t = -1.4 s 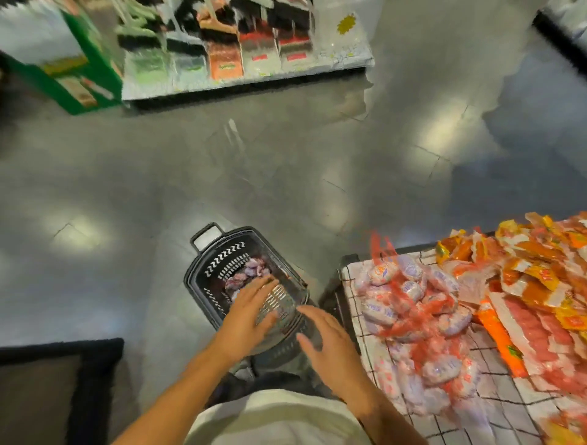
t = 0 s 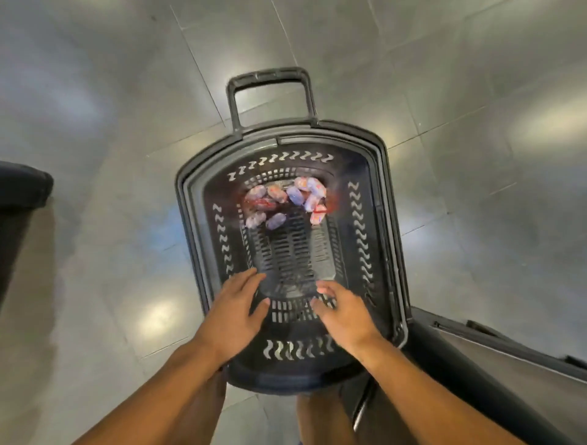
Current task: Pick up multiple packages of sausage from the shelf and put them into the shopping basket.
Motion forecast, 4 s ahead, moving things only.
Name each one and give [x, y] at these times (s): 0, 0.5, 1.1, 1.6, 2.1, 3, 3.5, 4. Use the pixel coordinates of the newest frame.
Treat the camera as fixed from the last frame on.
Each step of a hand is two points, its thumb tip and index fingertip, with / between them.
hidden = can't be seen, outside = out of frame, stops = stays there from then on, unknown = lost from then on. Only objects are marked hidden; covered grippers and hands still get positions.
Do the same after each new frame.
red mesh bag of small sausages: [264, 206] [264, 206] [266, 203] [270, 203] [270, 205] [267, 266] hidden hidden
red mesh bag of small sausages: [309, 196] [309, 196] [309, 195] [307, 192] [307, 193] [343, 287] hidden hidden
left hand: [268, 298]/[264, 271] [282, 252]/[277, 233] [276, 217]/[261, 207] [273, 201]/[276, 203] [272, 203]/[275, 209] [240, 249]/[256, 260] unknown
right hand: [310, 299]/[313, 282] [309, 237]/[316, 226] [311, 205]/[313, 206] [309, 214]/[311, 206] [306, 209]/[305, 208] [364, 311]/[356, 311] unknown

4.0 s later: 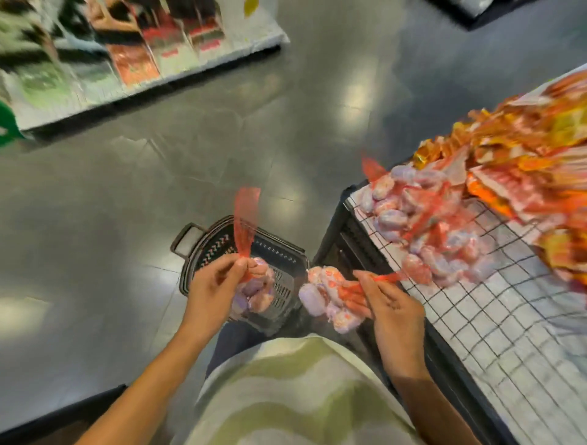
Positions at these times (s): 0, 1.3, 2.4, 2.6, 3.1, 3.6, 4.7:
red mesh bag of small sausages: [254, 286] [486, 251] [456, 249] [459, 246] [438, 255] [432, 259] [422, 268]
red mesh bag of small sausages: [332, 297] [491, 232] [486, 245] stops
left hand: [249, 257]/[260, 261] [487, 216]/[501, 226] [472, 222]/[471, 233] [464, 226]/[471, 214] [443, 288]/[430, 243] [415, 274]/[411, 243] [416, 292]/[412, 251]
right hand: [367, 279]/[356, 274] [519, 214]/[518, 235] [447, 271]/[488, 266] [448, 269]/[485, 267] [441, 284]/[489, 252] [434, 280]/[472, 255] [427, 300]/[470, 276]

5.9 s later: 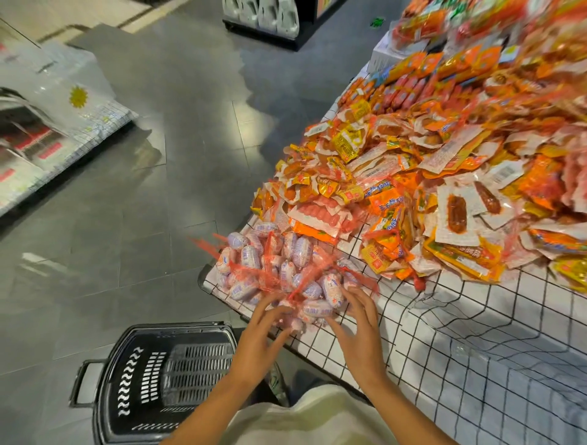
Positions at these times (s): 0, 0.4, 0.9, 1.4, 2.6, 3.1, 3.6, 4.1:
left hand: [289, 330]/[293, 312] [276, 341]/[281, 321] [279, 354]/[276, 323] [294, 386]/[300, 345] outside outside outside outside
right hand: [327, 321]/[341, 288] [332, 340]/[346, 311] [338, 361]/[343, 330] [352, 421]/[368, 385] outside outside outside outside

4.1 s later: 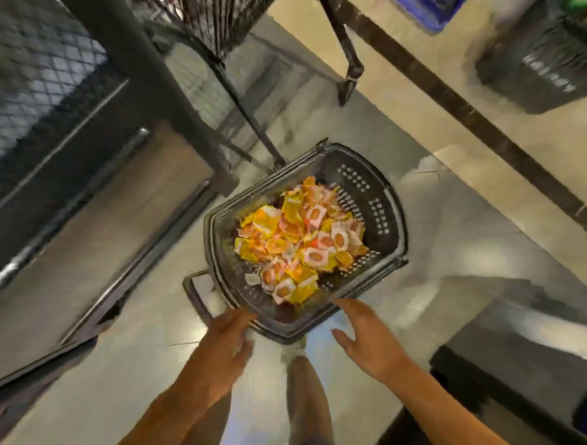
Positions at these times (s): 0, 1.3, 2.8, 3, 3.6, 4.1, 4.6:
bundle of yellow sausage packets: [293, 273] [298, 265] [281, 266] [279, 267] [284, 269] [264, 258] [263, 256]
bundle of yellow sausage packets: [328, 240] [328, 240] [328, 240] [328, 240] [328, 240] [328, 240] [311, 224]
left hand: [252, 342]/[259, 313] [279, 258]/[280, 256] [278, 256]/[261, 247] [280, 259]/[257, 239] [271, 251]/[285, 254] [268, 246]/[253, 235] [270, 249]/[255, 235]
right hand: [331, 327]/[335, 298] [297, 287]/[290, 275] [277, 275]/[284, 251] [283, 269]/[285, 248] [297, 271]/[288, 252] [303, 227]/[314, 229] [289, 226]/[301, 229]

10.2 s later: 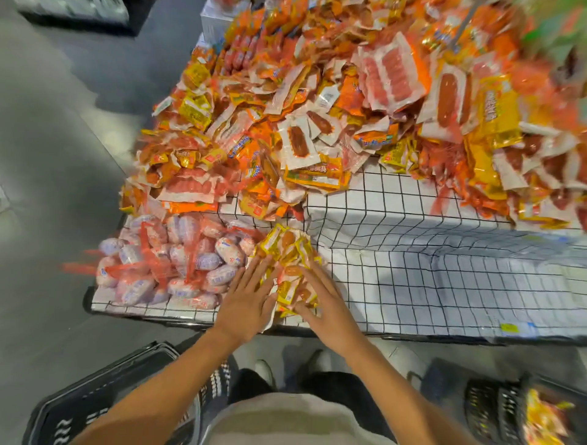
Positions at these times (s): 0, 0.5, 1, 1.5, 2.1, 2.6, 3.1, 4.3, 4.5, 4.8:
yellow sausage packet bundle with barcode tag: [543, 424] [543, 424] [543, 424] [543, 424] [543, 424] [543, 424] outside outside [567, 443] [552, 429]
left hand: [275, 293]/[278, 266] [281, 325]/[278, 293] [449, 421]/[429, 378] outside/[579, 435] outside [578, 440]/[573, 425] outside/[549, 441] [585, 429]/[578, 436] [570, 437]/[563, 433] [570, 432]/[554, 418]
right hand: [295, 303]/[301, 267] [364, 353]/[368, 323] outside/[517, 428] outside outside outside outside outside outside outside

